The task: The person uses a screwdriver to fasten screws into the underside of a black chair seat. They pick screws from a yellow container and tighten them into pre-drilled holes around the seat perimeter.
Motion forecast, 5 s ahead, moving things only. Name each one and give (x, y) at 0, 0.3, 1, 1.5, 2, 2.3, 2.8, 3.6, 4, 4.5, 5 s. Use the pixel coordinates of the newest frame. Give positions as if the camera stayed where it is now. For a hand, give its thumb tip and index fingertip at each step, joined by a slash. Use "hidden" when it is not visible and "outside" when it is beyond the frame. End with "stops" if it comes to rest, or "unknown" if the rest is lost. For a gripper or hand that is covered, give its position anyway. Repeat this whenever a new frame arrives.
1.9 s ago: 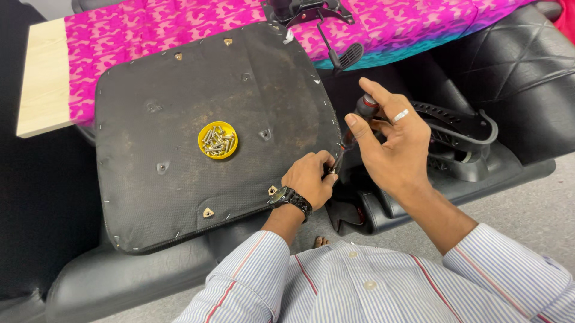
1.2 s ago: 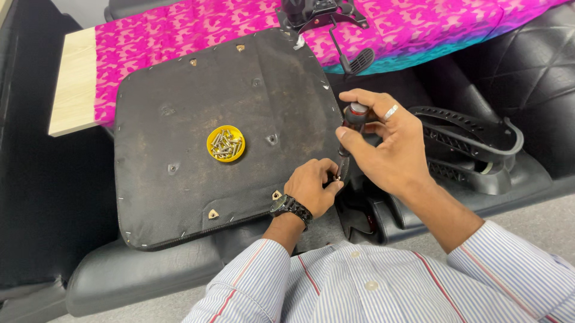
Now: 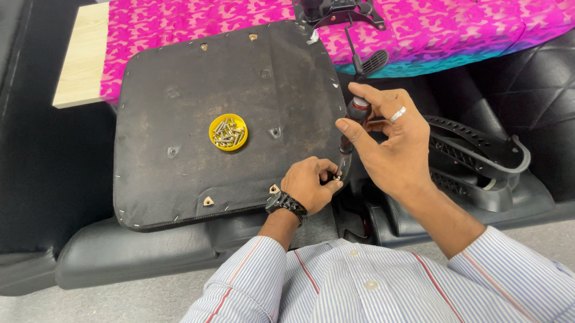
black and red screwdriver: (349, 137) (348, 138) (348, 132) (341, 139) (341, 144) (343, 140) (336, 143) (342, 149) (350, 150) (354, 154) (354, 156)
right hand: (340, 125)/(352, 88) (341, 128)/(348, 94) (341, 121)/(360, 85) (336, 127)/(355, 98) (342, 127)/(362, 101) (347, 126)/(368, 98) (339, 128)/(353, 103) (341, 136)/(356, 105) (347, 141)/(363, 108) (345, 143)/(365, 109) (342, 153)/(368, 113)

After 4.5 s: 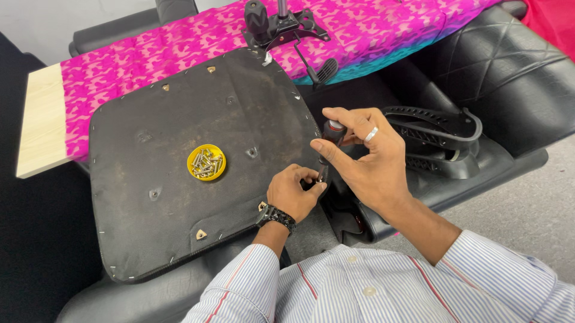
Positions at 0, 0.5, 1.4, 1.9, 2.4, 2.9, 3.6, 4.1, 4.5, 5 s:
black and red screwdriver: (328, 151) (329, 152) (334, 156) (339, 154) (338, 151) (336, 148) (324, 141) (321, 143) (314, 145) (308, 146)
left hand: (324, 186)/(316, 180) (326, 187)/(314, 180) (330, 185)/(316, 183) (330, 184)/(320, 178) (336, 185)/(318, 185) (328, 185)/(320, 177) (326, 181)/(315, 176) (321, 185)/(316, 176) stops
right hand: (317, 143)/(326, 108) (317, 153)/(330, 111) (328, 145)/(335, 113) (334, 145)/(346, 113) (330, 147)/(339, 111) (331, 144)/(340, 104) (321, 139)/(328, 98) (314, 133)/(323, 101) (313, 136)/(321, 103) (304, 141)/(318, 105)

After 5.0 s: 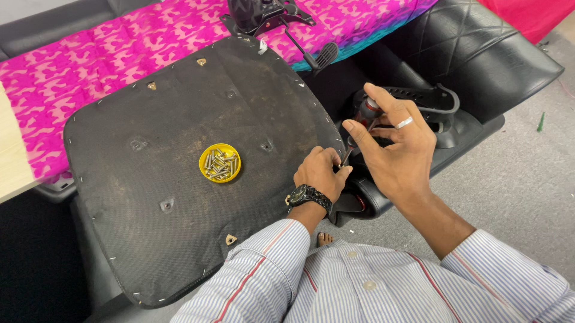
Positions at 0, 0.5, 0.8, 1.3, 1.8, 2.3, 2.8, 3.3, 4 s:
black and red screwdriver: (358, 130) (352, 134) (358, 135) (358, 131) (362, 134) (359, 133) (363, 135) (387, 140) (401, 137)
small silver screw: (341, 167) (340, 165) (340, 164) (340, 164) (341, 165) (342, 166) (343, 169) (357, 172) (359, 169)
left hand: (349, 171)/(336, 169) (346, 170)/(335, 167) (346, 169)/(338, 162) (345, 170)/(338, 164) (346, 170)/(339, 164) (348, 172)/(339, 165) (350, 176)/(341, 169) (363, 179)/(352, 171) (367, 175)/(353, 168)
right hand: (351, 125)/(369, 86) (346, 126)/(361, 93) (369, 130)/(382, 95) (365, 116)/(379, 86) (365, 118)/(382, 93) (355, 121)/(371, 92) (361, 123)/(373, 93) (381, 130)/(388, 94) (404, 125)/(401, 88)

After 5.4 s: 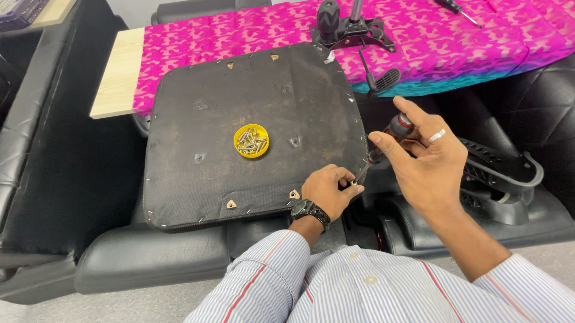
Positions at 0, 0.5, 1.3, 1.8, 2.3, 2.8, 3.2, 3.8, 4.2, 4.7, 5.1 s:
black and red screwdriver: (381, 148) (373, 144) (353, 133) (353, 135) (359, 133) (360, 131) (364, 127) (375, 139) (354, 151) (343, 153) (334, 154)
small silver screw: (353, 183) (353, 179) (346, 175) (346, 176) (344, 176) (345, 175) (342, 172) (323, 150) (281, 132) hidden hidden
left hand: (361, 190)/(351, 183) (358, 184)/(349, 179) (350, 179)/(342, 175) (349, 180)/(340, 178) (347, 179)/(338, 176) (347, 178)/(340, 175) (347, 173)/(338, 173) (327, 152)/(323, 152) (283, 134)/(278, 131) (265, 137)/(254, 132) (244, 147)/(241, 136)
right hand: (378, 137)/(398, 102) (369, 135)/(385, 99) (353, 126)/(360, 97) (348, 125)/(362, 96) (359, 121)/(373, 96) (362, 118)/(375, 92) (373, 118)/(398, 83) (397, 113)/(410, 96) (372, 120)/(380, 104) (358, 125)/(369, 109) (348, 125)/(359, 110)

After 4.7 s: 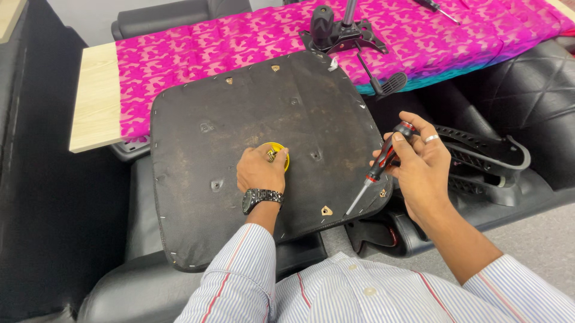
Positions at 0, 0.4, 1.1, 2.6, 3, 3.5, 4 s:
black and red screwdriver: (380, 165) (370, 166) (369, 168) (407, 166) (397, 175) (402, 173) (397, 152)
black chair seat: (266, 158) (266, 158) (266, 158) (266, 158) (266, 158) (266, 158) (273, 148)
left hand: (285, 154)/(270, 149) (261, 167)/(256, 155) (252, 149)/(252, 150) (301, 140)/(290, 126) (343, 165)/(341, 161) (342, 166)/(340, 161) (241, 210)/(221, 219)
right hand: (397, 136)/(401, 117) (385, 137)/(390, 119) (386, 141)/(401, 121) (388, 120)/(393, 118) (349, 159)/(358, 164) (354, 149)/(365, 163) (359, 138)/(376, 140)

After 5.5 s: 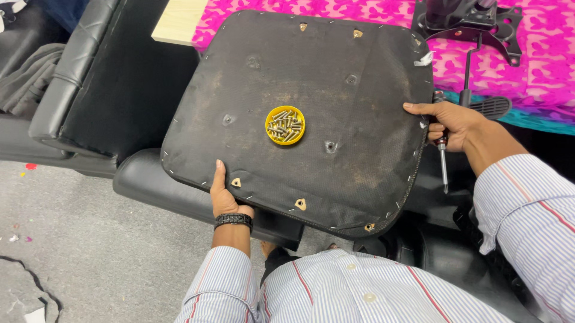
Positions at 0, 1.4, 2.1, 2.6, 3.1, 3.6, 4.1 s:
black and red screwdriver: (441, 142) (380, 246) (415, 230) (479, 192) (468, 194) (410, 257) (381, 287)
black chair seat: (296, 118) (300, 109) (293, 106) (311, 114) (307, 112) (292, 115) (281, 127)
left hand: (219, 161)/(232, 162) (220, 83)/(237, 92) (219, 110)/(245, 120) (231, 135)/(238, 164) (226, 127)/(221, 164) (211, 96)/(197, 121) (214, 102)/(202, 122)
right hand: (408, 106)/(423, 111) (378, 199)/(386, 212) (428, 159)/(418, 188) (460, 128)/(476, 153) (437, 151)/(448, 164) (392, 208)/(404, 221) (372, 232)/(378, 247)

